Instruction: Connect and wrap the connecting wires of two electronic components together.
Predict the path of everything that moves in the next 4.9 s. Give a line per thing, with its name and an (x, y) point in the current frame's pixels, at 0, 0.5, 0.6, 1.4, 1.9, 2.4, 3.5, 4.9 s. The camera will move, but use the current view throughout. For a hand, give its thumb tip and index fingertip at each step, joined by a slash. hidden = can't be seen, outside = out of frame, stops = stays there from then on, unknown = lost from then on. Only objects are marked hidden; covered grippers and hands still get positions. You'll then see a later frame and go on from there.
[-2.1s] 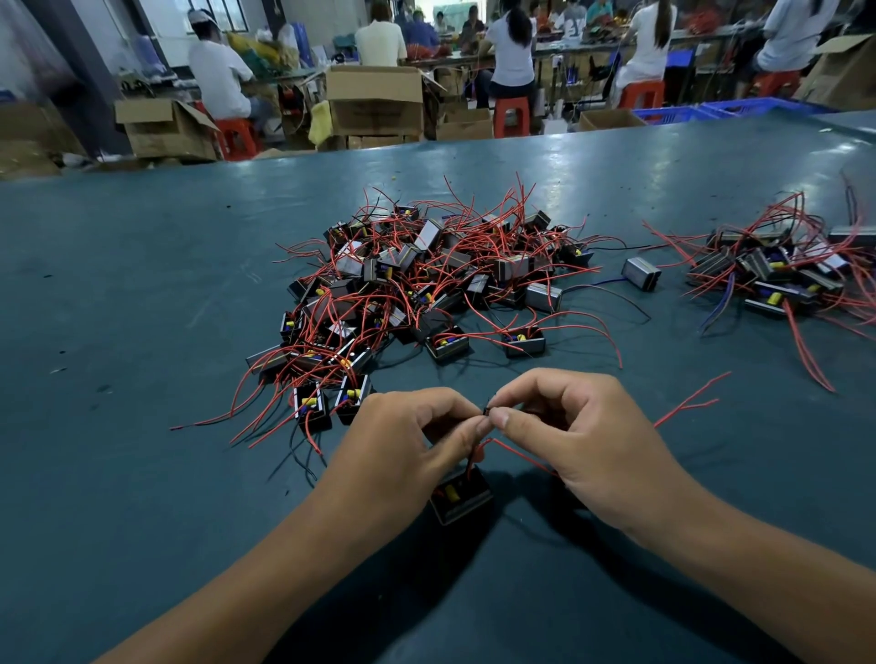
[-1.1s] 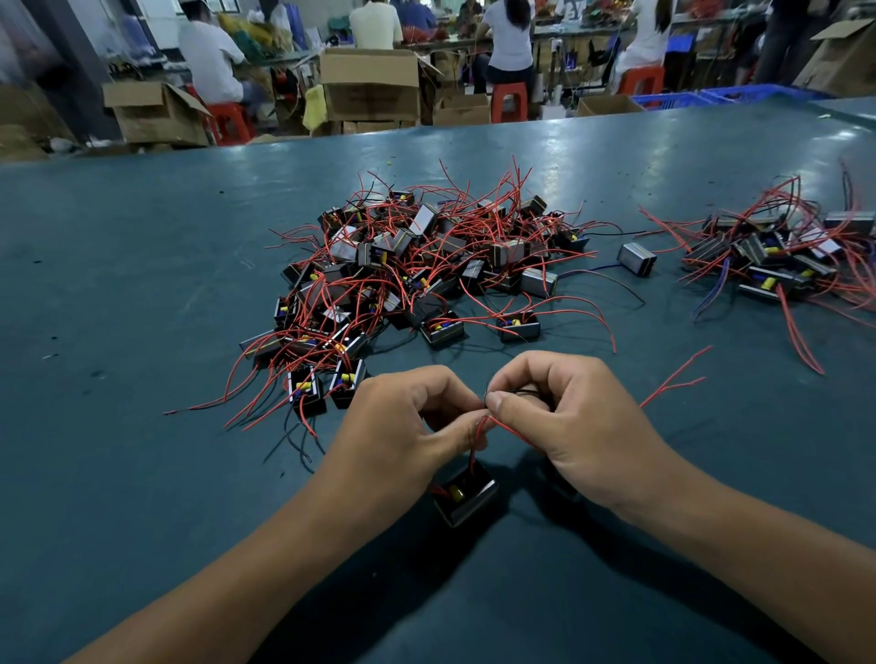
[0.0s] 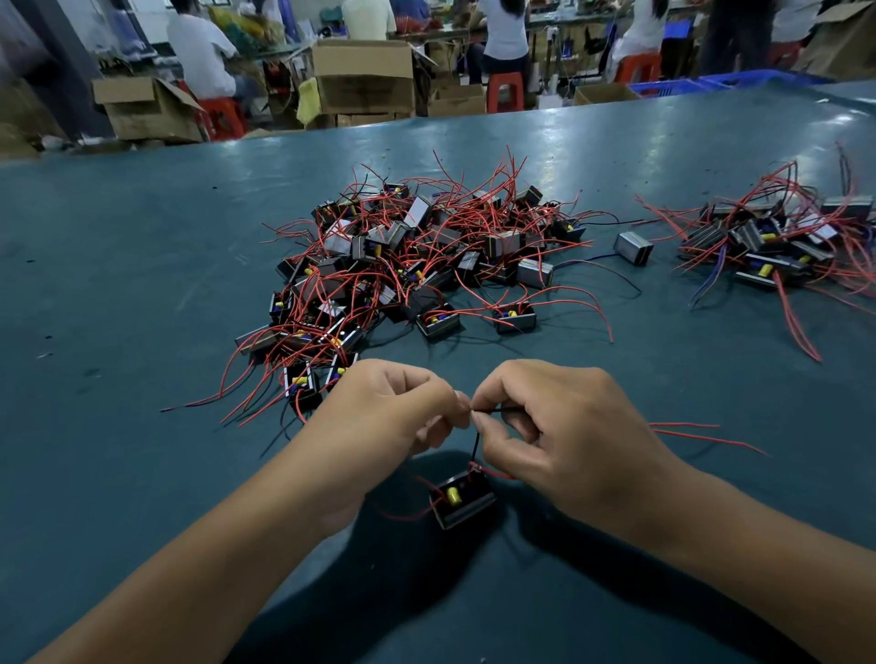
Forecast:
black electronic module with red and black wires: (463, 498) (462, 495) (461, 495) (467, 493) (475, 482) (471, 482) (474, 477) (461, 431)
left hand: (464, 401)/(461, 433) (471, 408)/(465, 392) (469, 401)/(463, 392) (474, 387)/(459, 403) (468, 406)/(472, 432) (467, 394)/(464, 385) (475, 379)/(476, 407) (472, 440)/(434, 442)
right hand: (476, 416)/(482, 416) (479, 410)/(485, 416) (476, 413)/(486, 419) (479, 411)/(486, 416) (479, 416)/(482, 417) (479, 404)/(489, 413) (485, 400)/(491, 410) (499, 414)/(524, 396)

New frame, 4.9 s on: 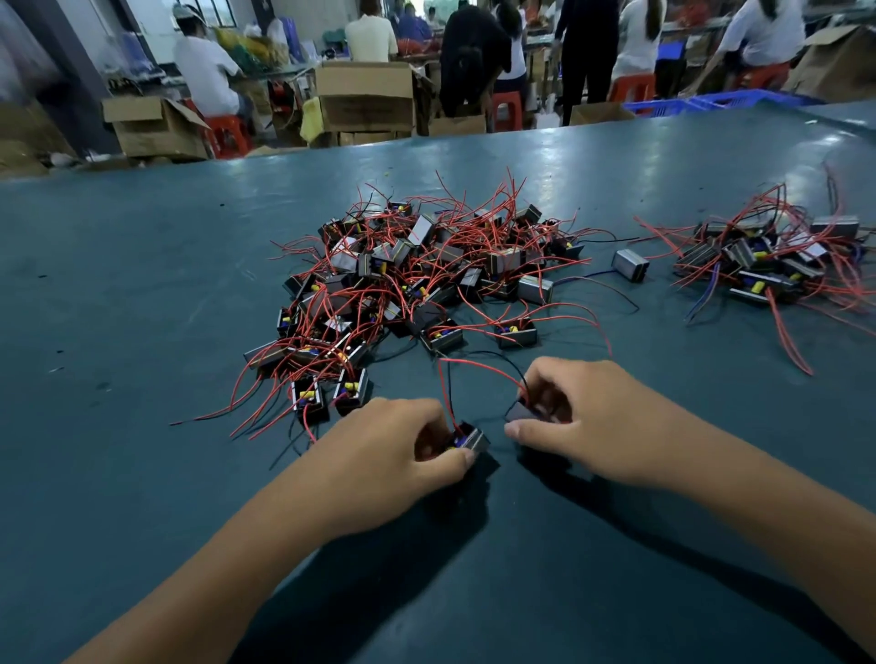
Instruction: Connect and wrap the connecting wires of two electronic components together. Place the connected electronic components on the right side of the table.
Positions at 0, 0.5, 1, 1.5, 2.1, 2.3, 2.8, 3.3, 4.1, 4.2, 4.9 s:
black electronic module with red and black wires: (468, 441) (502, 402) (697, 222) hidden hidden hidden hidden hidden hidden hidden hidden
black electronic module with a short black lead: (350, 390) (350, 390) (350, 390) (350, 390) (367, 411) (441, 426) (490, 412) (521, 402) stops
black electronic module with red and black wires: (309, 401) (309, 401) (309, 401) (309, 401) (303, 404) (295, 400) (338, 401) (386, 445) (388, 456) stops
left hand: (479, 450)/(442, 452) (530, 453)/(495, 403) (360, 308)/(327, 350) (288, 316)/(269, 334) (315, 374)/(294, 377) (329, 372)/(306, 379) (359, 421)/(364, 392) (411, 426)/(411, 398) (421, 426)/(432, 401) (420, 422)/(431, 402) (414, 428)/(440, 408)
right hand: (504, 424)/(529, 407) (489, 394)/(506, 392) (694, 202)/(709, 233) (514, 262)/(514, 237) (383, 386)/(351, 371) (438, 427)/(439, 393) (494, 424)/(488, 391) (519, 392)/(517, 359) (511, 349)/(508, 349) (481, 399)/(474, 394) (450, 451)/(428, 425)

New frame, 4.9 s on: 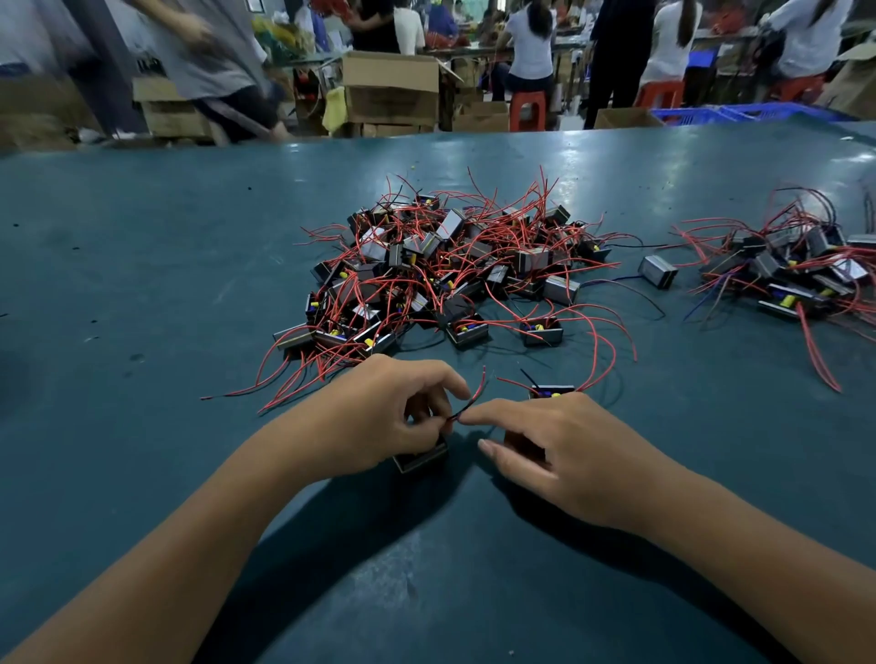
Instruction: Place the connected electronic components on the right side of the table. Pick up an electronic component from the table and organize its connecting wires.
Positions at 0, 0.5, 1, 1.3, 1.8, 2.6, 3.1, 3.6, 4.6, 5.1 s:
black electronic module with a short black lead: (553, 394) (553, 394) (553, 394) (553, 394) (553, 394) (553, 394) (553, 394) (553, 394) (537, 408) (530, 416)
black electronic module with red and black wires: (420, 453) (424, 458) (425, 444) (431, 431) (419, 427) (416, 431) (410, 447) (403, 463) (397, 457) hidden
left hand: (441, 422)/(467, 404) (443, 417)/(451, 400) (441, 412)/(453, 413) (462, 436)/(485, 431) (447, 444)/(469, 376) (435, 419)/(438, 407) (459, 439)/(446, 444) (442, 436)/(449, 436) (477, 407)/(452, 401) (501, 417)/(467, 399)
right hand: (478, 446)/(456, 419) (473, 451)/(454, 420) (475, 430)/(480, 420) (482, 430)/(486, 426) (496, 446)/(493, 443) (502, 433)/(508, 437) (496, 408)/(497, 409) (580, 333)/(564, 335) (508, 385)/(508, 387) (506, 390)/(507, 391)

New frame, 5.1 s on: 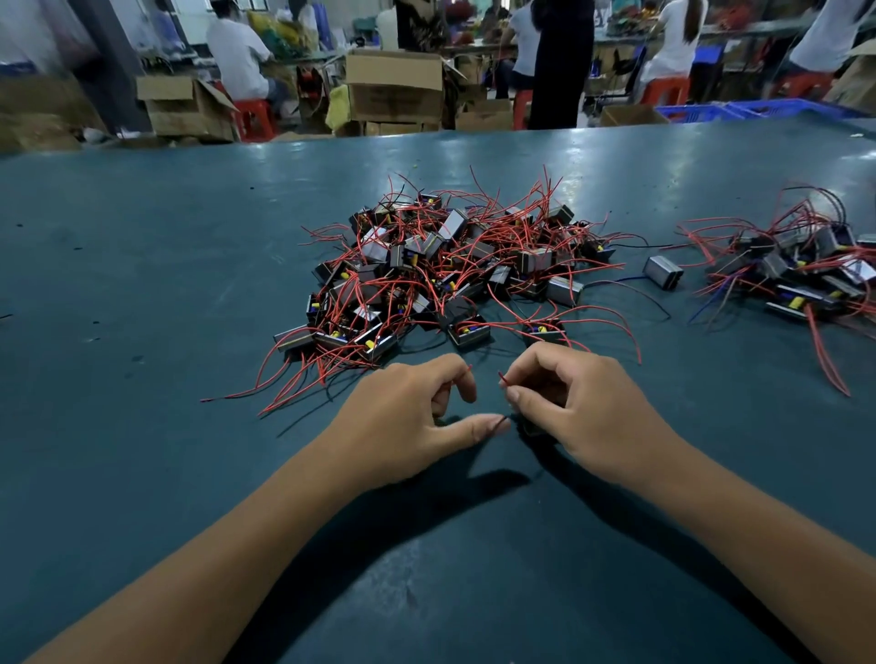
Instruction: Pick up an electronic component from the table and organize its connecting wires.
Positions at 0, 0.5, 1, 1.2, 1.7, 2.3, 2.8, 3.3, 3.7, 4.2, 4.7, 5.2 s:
black electronic module with a short black lead: (535, 419) hidden hidden hidden hidden hidden hidden (684, 379) stops
black electronic module with red and black wires: (379, 348) (379, 348) (379, 348) (379, 348) (379, 348) (379, 348) (379, 348) (381, 310) (448, 236) (540, 433) stops
left hand: (505, 420)/(471, 400) (484, 381)/(471, 407) (492, 387)/(487, 384) (491, 384)/(486, 389) (480, 390)/(474, 400) (468, 421)/(457, 414) (473, 464)/(465, 433) (471, 446)/(456, 429) (461, 453)/(446, 430) (453, 453)/(438, 429) (482, 466)/(464, 440) (489, 456)/(484, 452)
right hand: (510, 391)/(511, 393) (499, 388)/(497, 393) (500, 392)/(496, 398) (500, 395)/(496, 399) (498, 401)/(493, 404) (607, 325)/(601, 329) (393, 334)/(383, 323) (366, 314)/(378, 288) (433, 226)/(454, 214) (548, 379)/(533, 383) (522, 448)/(523, 427) (516, 448)/(513, 433)

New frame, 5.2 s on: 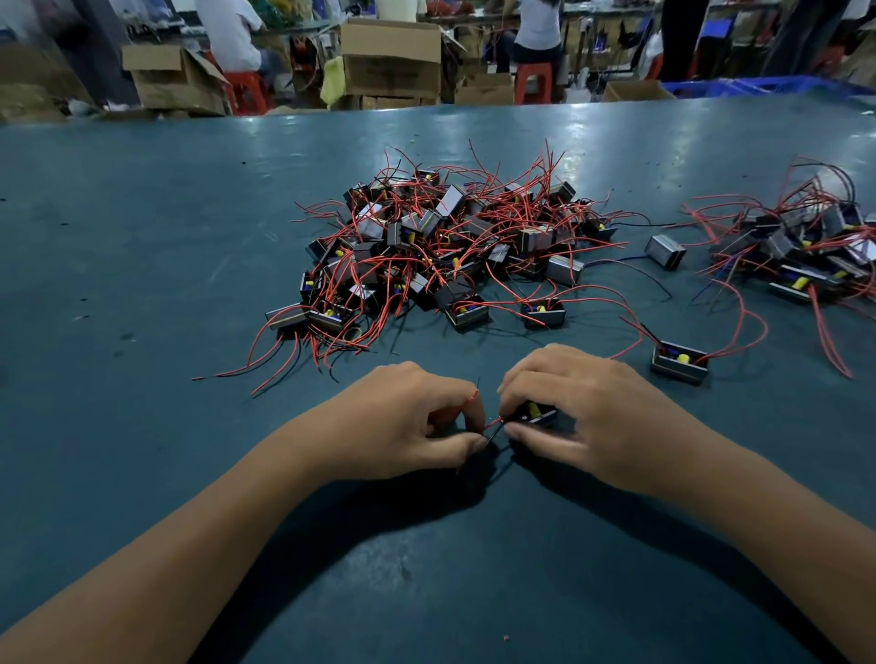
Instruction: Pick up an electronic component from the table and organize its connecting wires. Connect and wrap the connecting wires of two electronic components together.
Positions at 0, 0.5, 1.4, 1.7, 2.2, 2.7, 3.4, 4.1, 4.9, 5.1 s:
black electronic module with red and black wires: hidden (379, 447) (389, 454) (393, 456) (384, 455) (387, 454) (392, 453) (406, 446) (415, 445) (420, 446)
black electronic module with red and black wires: (532, 413) (527, 421) (529, 412) (525, 411) (520, 412) (520, 426) (531, 424) (539, 437) (534, 436) (532, 431)
left hand: (481, 436)/(476, 432) (436, 368)/(453, 377) (482, 424)/(479, 415) (473, 408)/(468, 409) (469, 377)/(448, 390) (484, 377)/(467, 385) (485, 378)/(474, 384) (472, 389)/(467, 393) (477, 376)/(471, 389) (482, 375)/(476, 388)
right hand: (508, 429)/(506, 414) (519, 391)/(528, 372) (551, 382)/(512, 366) (525, 392)/(512, 370) (527, 397)/(520, 390) (487, 397)/(494, 368) (495, 386)/(496, 385) (505, 371)/(505, 374) (500, 363)/(501, 372) (497, 362)/(497, 369)

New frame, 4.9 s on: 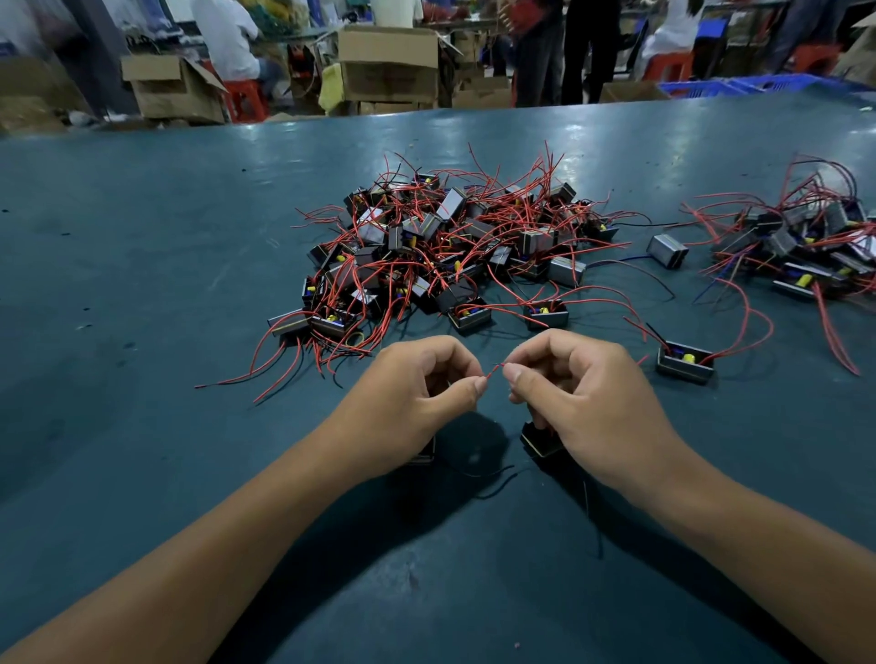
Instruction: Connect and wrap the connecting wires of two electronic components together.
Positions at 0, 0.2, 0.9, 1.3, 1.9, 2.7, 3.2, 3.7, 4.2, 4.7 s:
black electronic module with red and black wires: (422, 452) (426, 453) (431, 455) (416, 470) (420, 461) (421, 461) (418, 462) (416, 466) (422, 462) (423, 464)
left hand: (482, 381)/(477, 394) (487, 380)/(482, 393) (496, 364)/(490, 371) (488, 376)/(483, 399) (486, 375)/(477, 373) (485, 376)/(482, 368) (497, 377)/(484, 398) (483, 368)/(477, 394) (483, 376)/(480, 371) (491, 371)/(484, 398)
right hand: (506, 367)/(507, 376) (503, 367)/(503, 373) (499, 378)/(505, 387) (495, 392)/(495, 396) (495, 391)/(497, 397) (498, 392)/(504, 401) (500, 393)/(495, 394) (497, 389)/(500, 397) stops

